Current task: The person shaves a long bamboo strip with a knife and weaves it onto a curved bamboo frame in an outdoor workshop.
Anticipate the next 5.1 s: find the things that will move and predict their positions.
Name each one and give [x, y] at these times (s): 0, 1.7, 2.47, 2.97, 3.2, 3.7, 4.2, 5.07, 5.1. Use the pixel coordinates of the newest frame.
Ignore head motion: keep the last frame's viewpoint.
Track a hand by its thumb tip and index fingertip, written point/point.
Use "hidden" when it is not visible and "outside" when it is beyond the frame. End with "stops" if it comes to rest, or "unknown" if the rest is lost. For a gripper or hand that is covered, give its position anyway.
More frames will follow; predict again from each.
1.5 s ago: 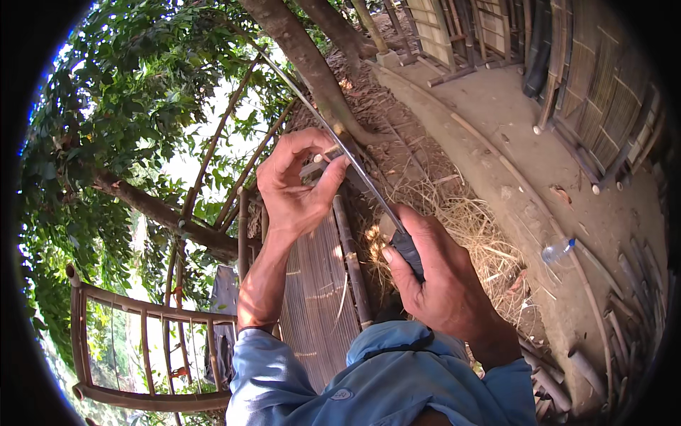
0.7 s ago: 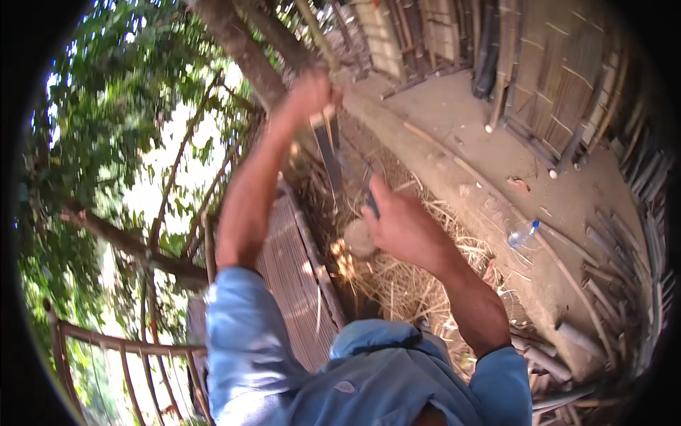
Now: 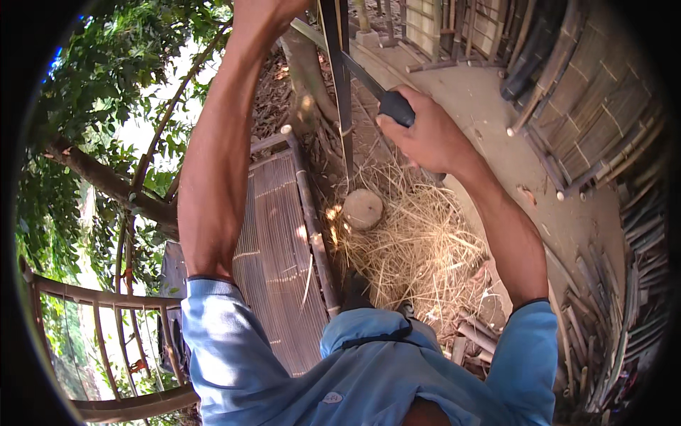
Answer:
long knife with black handle: [367, 81] [327, 79] [339, 142] [352, 173] [341, 150] [368, 203] [377, 202] [397, 242] [397, 241]
long bamboo strip with dark skin: [339, 75] hidden [308, 132] [313, 140] [324, 149] [344, 167] [360, 179] [373, 181] [373, 182]
thin pale bamboo strip: [344, 43] hidden [337, 135] [337, 145] [347, 159] [363, 182] [380, 191] [395, 198] [394, 198]
right hand: [378, 121]/[383, 109] [333, 97]/[344, 97] [343, 158]/[349, 148] [361, 188]/[365, 177] [347, 169]/[353, 166] [369, 213]/[375, 215] [383, 215]/[387, 211] [408, 255]/[412, 251] [409, 253]/[412, 249]

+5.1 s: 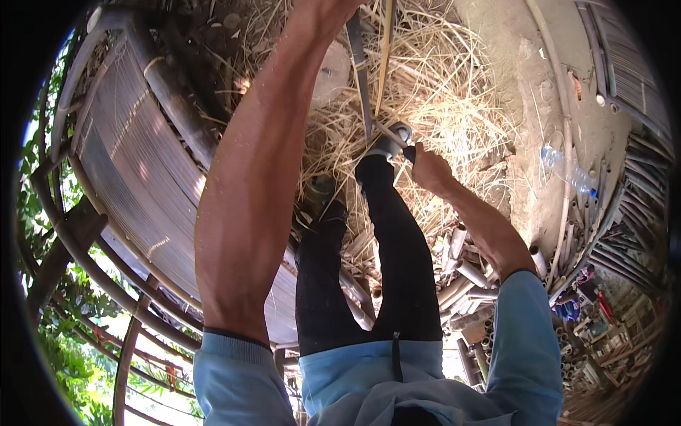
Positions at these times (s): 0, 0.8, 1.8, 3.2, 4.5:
long knife with black handle: [390, 134] [367, 143] [285, 261] [349, 137] [326, 107]
long bamboo strip with dark skin: [360, 64] outside hidden [295, 311] [293, 158]
thin pale bamboo strip: [385, 55] [336, 47] stops
right hand: [417, 162]/[421, 150] [386, 198]/[405, 175] [347, 319]/[370, 288] [347, 168]/[358, 157] [326, 127]/[335, 119]

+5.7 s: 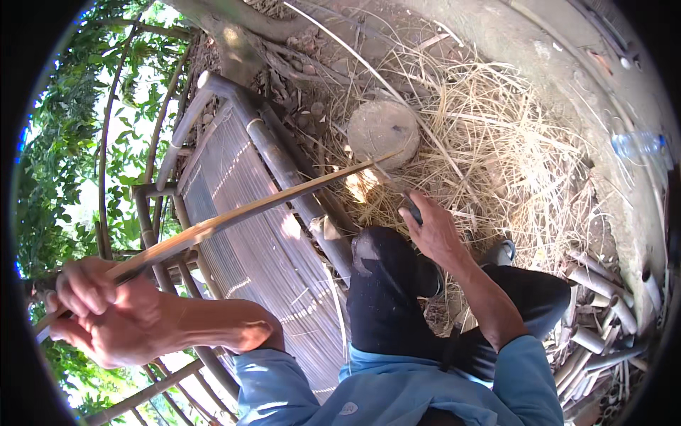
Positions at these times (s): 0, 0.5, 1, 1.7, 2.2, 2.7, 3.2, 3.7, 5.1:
long knife with black handle: [392, 181] [376, 206] [235, 315] [315, 284] [248, 319] [296, 237] [386, 153] [405, 148] [295, 230]
long bamboo strip with dark skin: [229, 218] [207, 337] [265, 338] [264, 329] [265, 316] [270, 281] [319, 199] [286, 225] [279, 271]
left hand: [56, 322]/[69, 319] [129, 416]/[144, 398] outside/[213, 417] outside/[212, 418] [183, 424]/[204, 407] [165, 405]/[186, 393] [97, 387]/[103, 365] [84, 362]/[96, 358] outside/[191, 410]
right hand: [404, 210]/[411, 191] [393, 245]/[403, 230] [331, 347]/[339, 332] [338, 316]/[345, 308] [320, 332]/[323, 324] [356, 261]/[362, 253] [406, 181]/[409, 177] [416, 182]/[421, 175] [360, 256]/[365, 251]

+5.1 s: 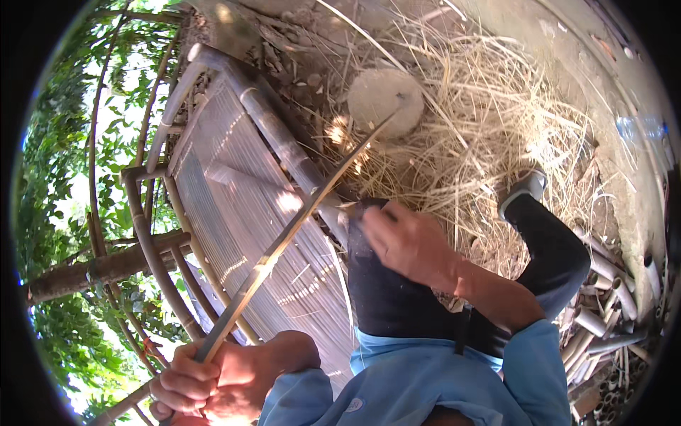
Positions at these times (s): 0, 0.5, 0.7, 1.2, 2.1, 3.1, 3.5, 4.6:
long knife with black handle: [298, 195] [357, 149] [322, 163] [345, 149] [331, 162] [409, 126] [269, 241] [444, 106]
long bamboo strip with dark skin: [282, 241] [296, 204] [294, 202] [299, 195] [258, 226] [276, 210] [278, 222] [236, 21]
left hand: outside/[185, 413] [155, 406]/[160, 385] [146, 400]/[149, 378] [138, 377]/[130, 349] [120, 401]/[112, 377] [111, 410]/[120, 387] [136, 425]/[157, 403] [319, 36]/[294, 24]
right hand: [372, 224]/[377, 217] [397, 174]/[400, 168] [372, 195]/[376, 189] [401, 170]/[404, 166] [374, 192]/[381, 183] [426, 160]/[430, 148] [358, 261]/[361, 246] [460, 143]/[468, 139]

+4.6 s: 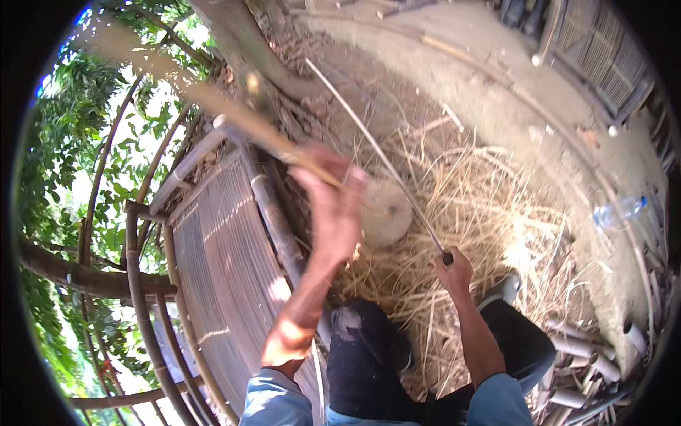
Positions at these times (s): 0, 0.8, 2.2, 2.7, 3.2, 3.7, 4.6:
long knife with black handle: [426, 222] [458, 187] [481, 153] [334, 293] [402, 254] [441, 154] [416, 224]
long bamboo strip with dark skin: [266, 135] [307, 118] [335, 258] [333, 282] [354, 283] [369, 270] [370, 288]
left hand: [331, 170]/[312, 153] [299, 309]/[305, 284] [281, 409]/[289, 417] [317, 376]/[324, 370] [302, 415]/[308, 415] [287, 421]/[294, 420] [305, 413]/[307, 399]
right hand: [436, 256]/[444, 252] [465, 278]/[468, 282] [491, 182]/[499, 197] [357, 334]/[393, 319] [398, 280]/[435, 272] [458, 191]/[480, 207] [429, 248]/[455, 258]

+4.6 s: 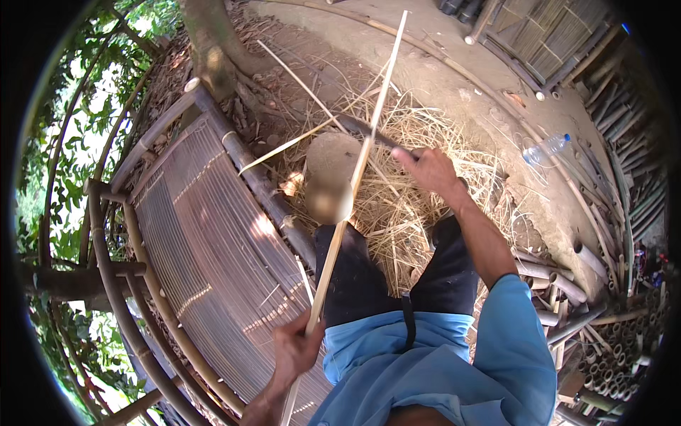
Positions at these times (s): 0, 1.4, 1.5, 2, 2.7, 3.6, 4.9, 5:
long knife with black handle: [381, 140] [323, 242] [368, 163] [425, 100] [407, 152] [353, 191] [314, 189] [316, 187]
long bamboo strip with dark skin: [355, 183] [326, 201] [350, 191] [372, 190] [251, 197] [295, 186] [300, 188] [296, 192]
left hand: [317, 327]/[315, 312] [318, 277]/[321, 259] [323, 289]/[326, 272] [303, 353]/[309, 339] [123, 304]/[116, 289] [141, 313]/[201, 230] [184, 267]/[225, 232] [175, 267]/[215, 237]
right hand: [395, 151]/[413, 166] [360, 227]/[374, 219] [369, 200]/[386, 203] [434, 115]/[447, 140] [391, 140]/[388, 148] [373, 224]/[371, 200] [335, 214]/[338, 209] [336, 213]/[339, 209]

